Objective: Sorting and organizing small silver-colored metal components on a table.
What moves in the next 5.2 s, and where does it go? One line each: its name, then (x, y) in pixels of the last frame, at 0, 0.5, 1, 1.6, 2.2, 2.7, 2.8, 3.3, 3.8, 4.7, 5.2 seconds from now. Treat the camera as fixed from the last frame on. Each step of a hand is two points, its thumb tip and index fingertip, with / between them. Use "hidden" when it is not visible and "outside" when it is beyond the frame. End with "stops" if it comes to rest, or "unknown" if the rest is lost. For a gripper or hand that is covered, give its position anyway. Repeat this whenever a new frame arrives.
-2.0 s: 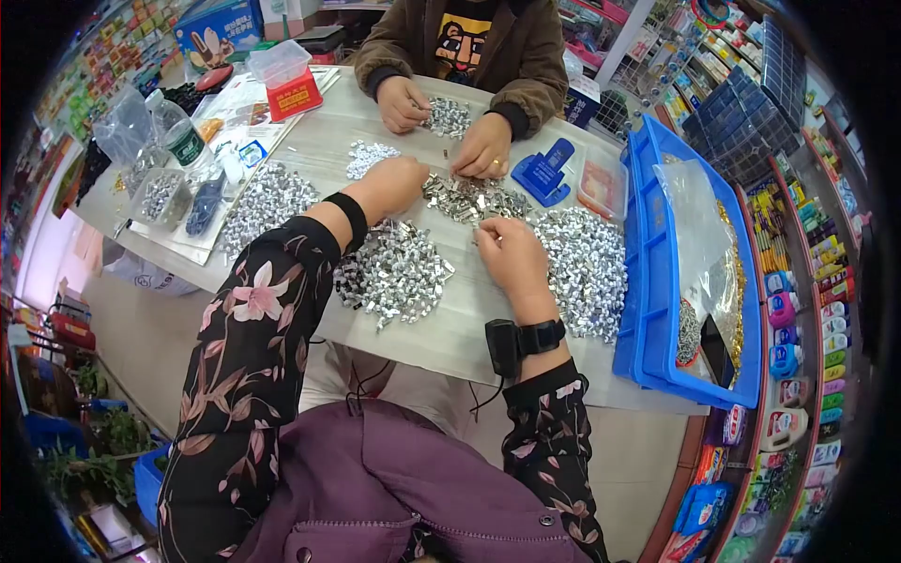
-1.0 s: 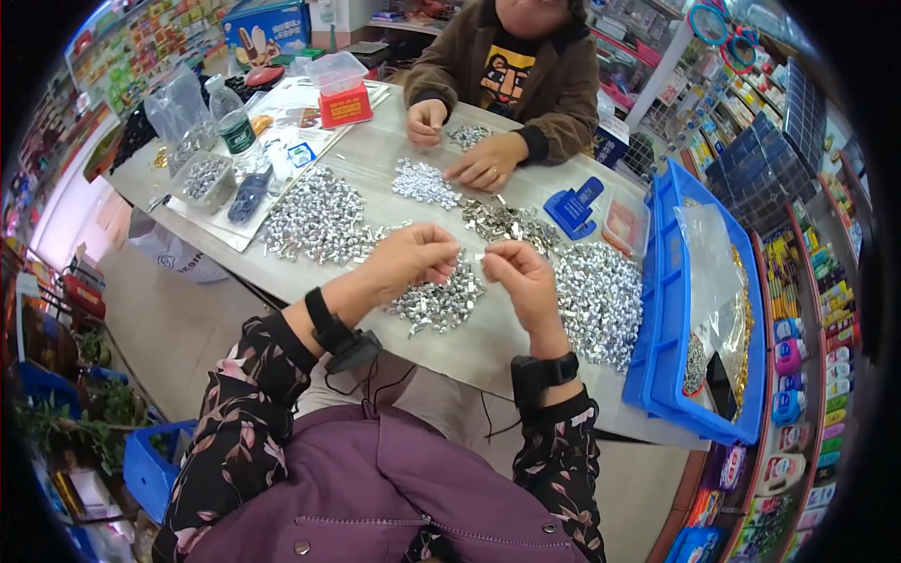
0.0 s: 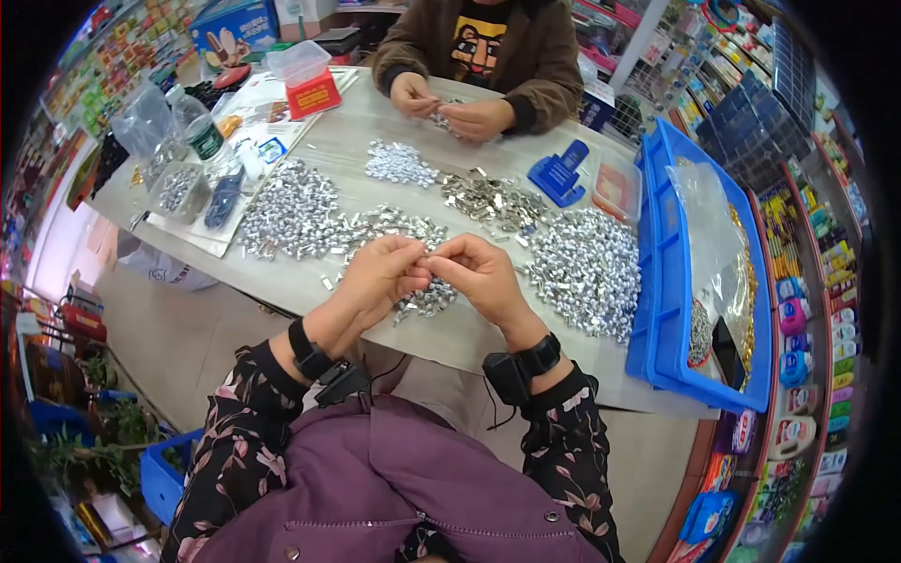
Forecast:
small metal clip: hidden hidden hidden hidden (482, 240) (472, 222) (465, 227) (445, 251) (442, 255) (433, 260) (433, 250)
left hand: (417, 246)/(420, 250) (423, 248)/(423, 250) (431, 263)/(423, 260) (418, 189)/(417, 184) (420, 189)/(418, 189) (417, 188)/(415, 180) (427, 194)/(424, 189) (438, 256)/(441, 249) (425, 245)/(435, 244) (434, 267)/(428, 254) (426, 255)/(421, 249)
right hand: (439, 266)/(437, 258) (437, 262)/(431, 251) (430, 269)/(428, 263) (475, 243)/(479, 235) (489, 245)/(496, 242) (477, 233)/(477, 230) (472, 235)/(469, 230) (454, 258)/(450, 252) (454, 260)/(450, 257) (437, 272)/(436, 262) (430, 269)/(427, 256)

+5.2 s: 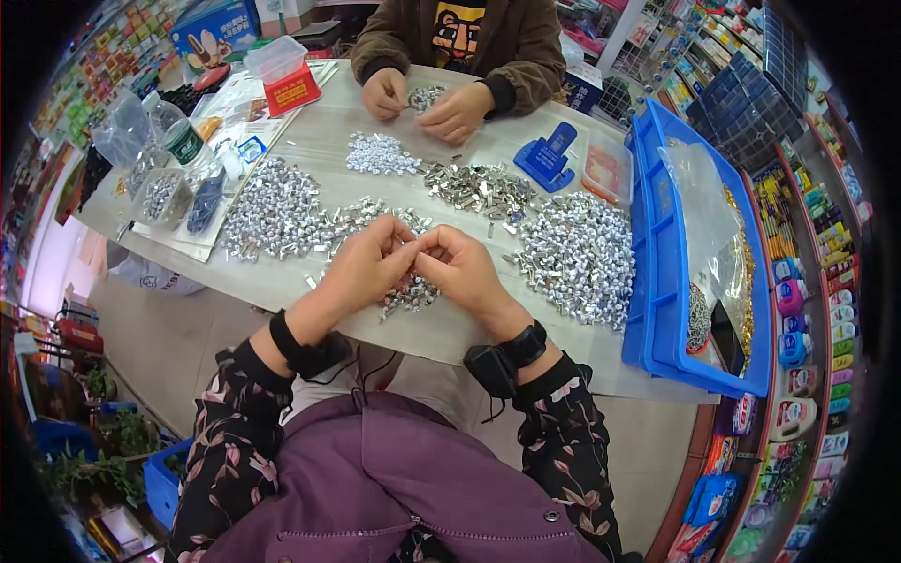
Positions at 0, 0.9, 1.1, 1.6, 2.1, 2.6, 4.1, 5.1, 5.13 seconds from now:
small metal clip: hidden (485, 237) (478, 224) (397, 267) (409, 260) (414, 256) hidden hidden hidden
small metal clip: hidden hidden hidden hidden hidden hidden (480, 221) (417, 242) (415, 241)
left hand: (410, 247)/(404, 242) (391, 171)/(386, 170) (393, 177)/(388, 178) (391, 254)/(396, 254) (400, 253)/(403, 255) (416, 264)/(405, 256) (372, 174)/(369, 173) (404, 231)/(410, 235) (404, 230)/(410, 235)
right hand: (414, 262)/(412, 249) (491, 232)/(501, 231) (480, 222)/(482, 219) (411, 276)/(403, 267) (419, 268)/(416, 259) (419, 268)/(416, 259) (479, 225)/(490, 226) (422, 262)/(419, 251) (423, 258)/(421, 248)

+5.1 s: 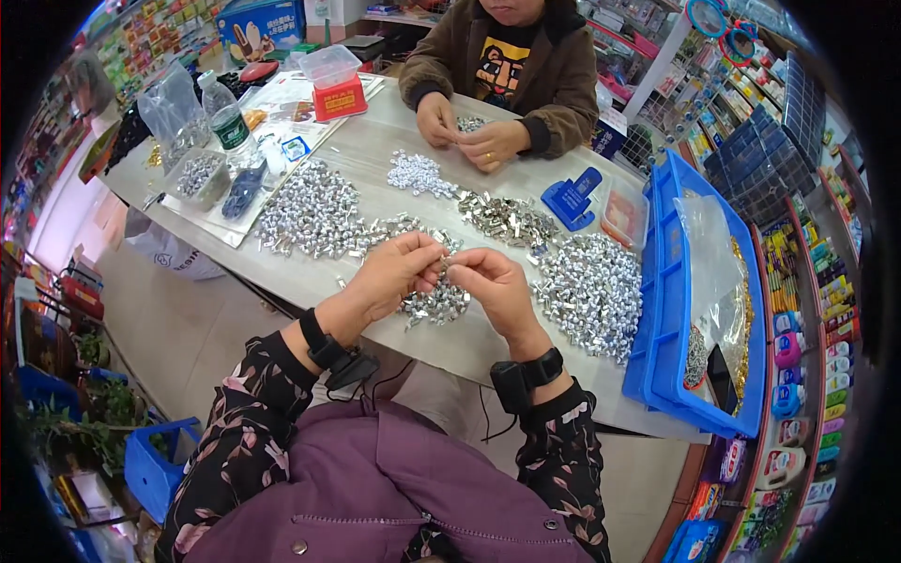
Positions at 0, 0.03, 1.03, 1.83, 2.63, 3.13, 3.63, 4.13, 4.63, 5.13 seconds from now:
small metal clip: hidden hidden hidden hidden (502, 266) (472, 272) (442, 272) stops
left hand: (437, 248)/(441, 253) (437, 247)/(441, 253) (442, 258)/(438, 256) (413, 192)/(409, 187) (411, 218)/(407, 216) (436, 268)/(434, 272) (435, 257)/(438, 264) (428, 261)/(433, 263) (436, 281)/(432, 276) (443, 292)/(440, 281)
right hand: (451, 279)/(449, 269) (453, 275)/(451, 266) (453, 272)/(451, 263) (521, 261)/(530, 263) (507, 270)/(517, 269) (474, 275)/(478, 271) (452, 285)/(449, 277) (449, 280)/(448, 272) (442, 287)/(441, 280) (453, 277)/(458, 267)

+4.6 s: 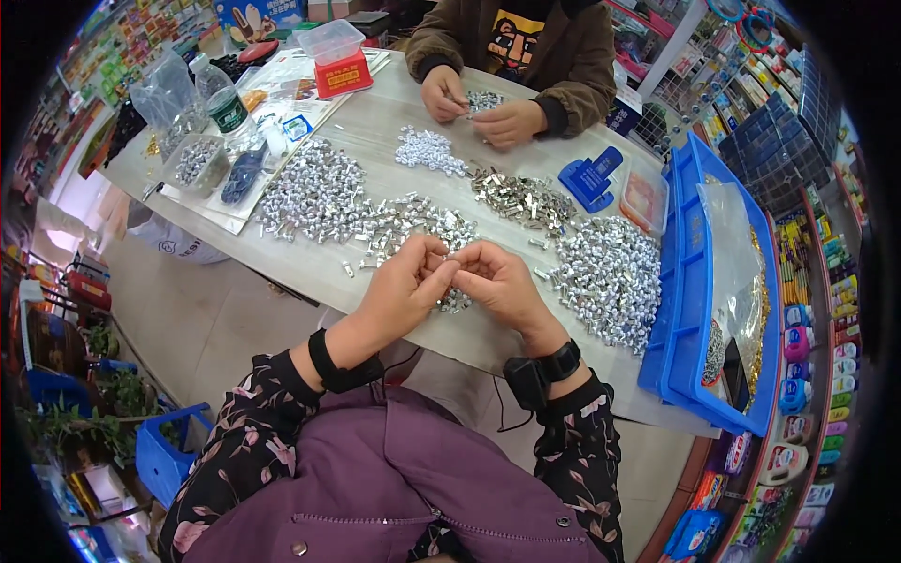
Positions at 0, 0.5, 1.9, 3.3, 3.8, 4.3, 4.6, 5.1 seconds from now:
pile of assembled silver components: (421, 235) (421, 235) (340, 225) (376, 215) stops
left hand: (449, 266)/(444, 260) (457, 278)/(454, 266) (392, 311)/(407, 286) (417, 302)/(427, 291) (437, 296)/(441, 290) (439, 298)/(443, 292) unknown
right hand: (455, 273)/(454, 265) (468, 261)/(472, 250) (378, 202)/(383, 186) (552, 260)/(555, 251) (576, 213)/(571, 199) (554, 224)/(555, 206) (573, 252)/(574, 235) (564, 235)/(565, 225)

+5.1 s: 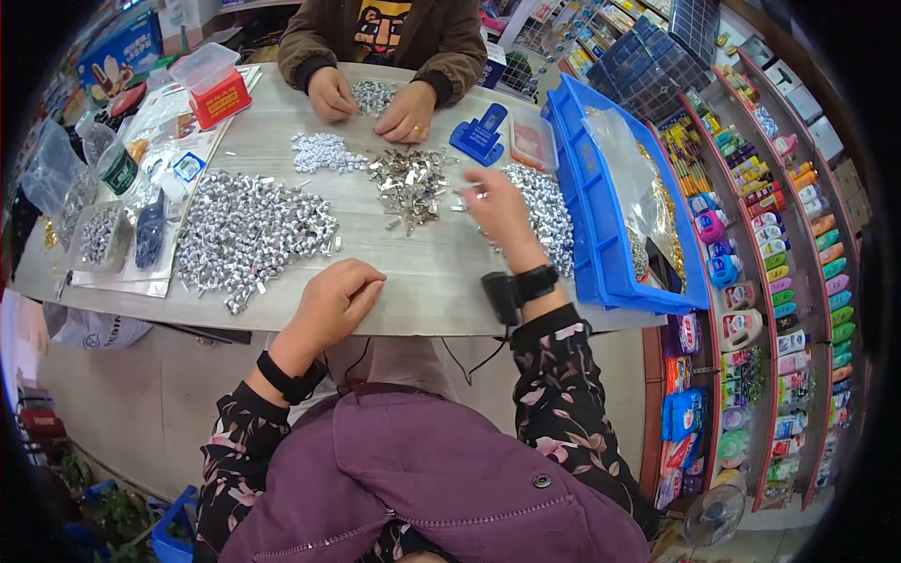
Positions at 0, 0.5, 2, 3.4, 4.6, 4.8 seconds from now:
pile of white plastic inserts: (325, 153) (325, 153) (325, 153) (352, 163) (341, 163) (341, 163)
left hand: (374, 287)/(376, 281) (374, 288)/(375, 281) (304, 194)/(304, 190) (340, 194)/(340, 184) (374, 256)/(372, 254) (363, 249)/(364, 246)
right hand: (468, 194)/(466, 186) (478, 209)/(480, 204) (438, 203)/(438, 197) (399, 231)/(401, 223) (413, 232)/(415, 222) (413, 234)/(415, 224)

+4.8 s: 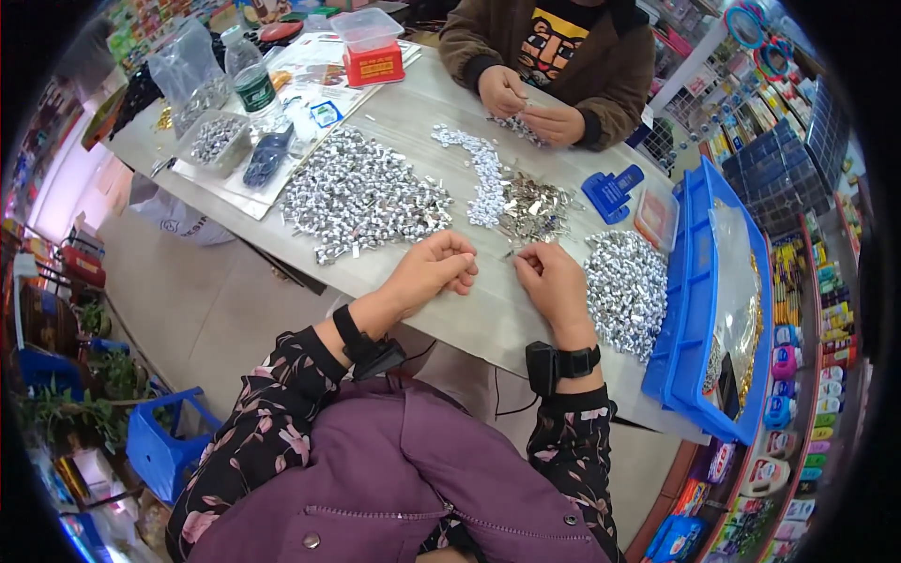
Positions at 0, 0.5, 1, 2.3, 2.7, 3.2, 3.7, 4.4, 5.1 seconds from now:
small metal clip: (511, 253) (500, 265) (480, 262) hidden hidden hidden hidden hidden hidden
small metal clip: hidden hidden hidden hidden (497, 264) (510, 247) hidden hidden (505, 226)
left hand: (471, 258)/(473, 256) (475, 258)/(481, 256) (469, 255)/(476, 255) (472, 230)/(468, 219) (474, 223)/(471, 222) (489, 222)/(486, 220) (506, 182)/(513, 179) (513, 168)/(517, 169) (493, 198)/(495, 201)
right hand: (523, 263)/(527, 255) (505, 273)/(503, 263) (490, 272)/(489, 265) (514, 266)/(518, 257) (504, 269)/(506, 263) (512, 260)/(511, 255) (462, 296)/(450, 279) (466, 319)/(460, 284) (514, 241)/(503, 226)

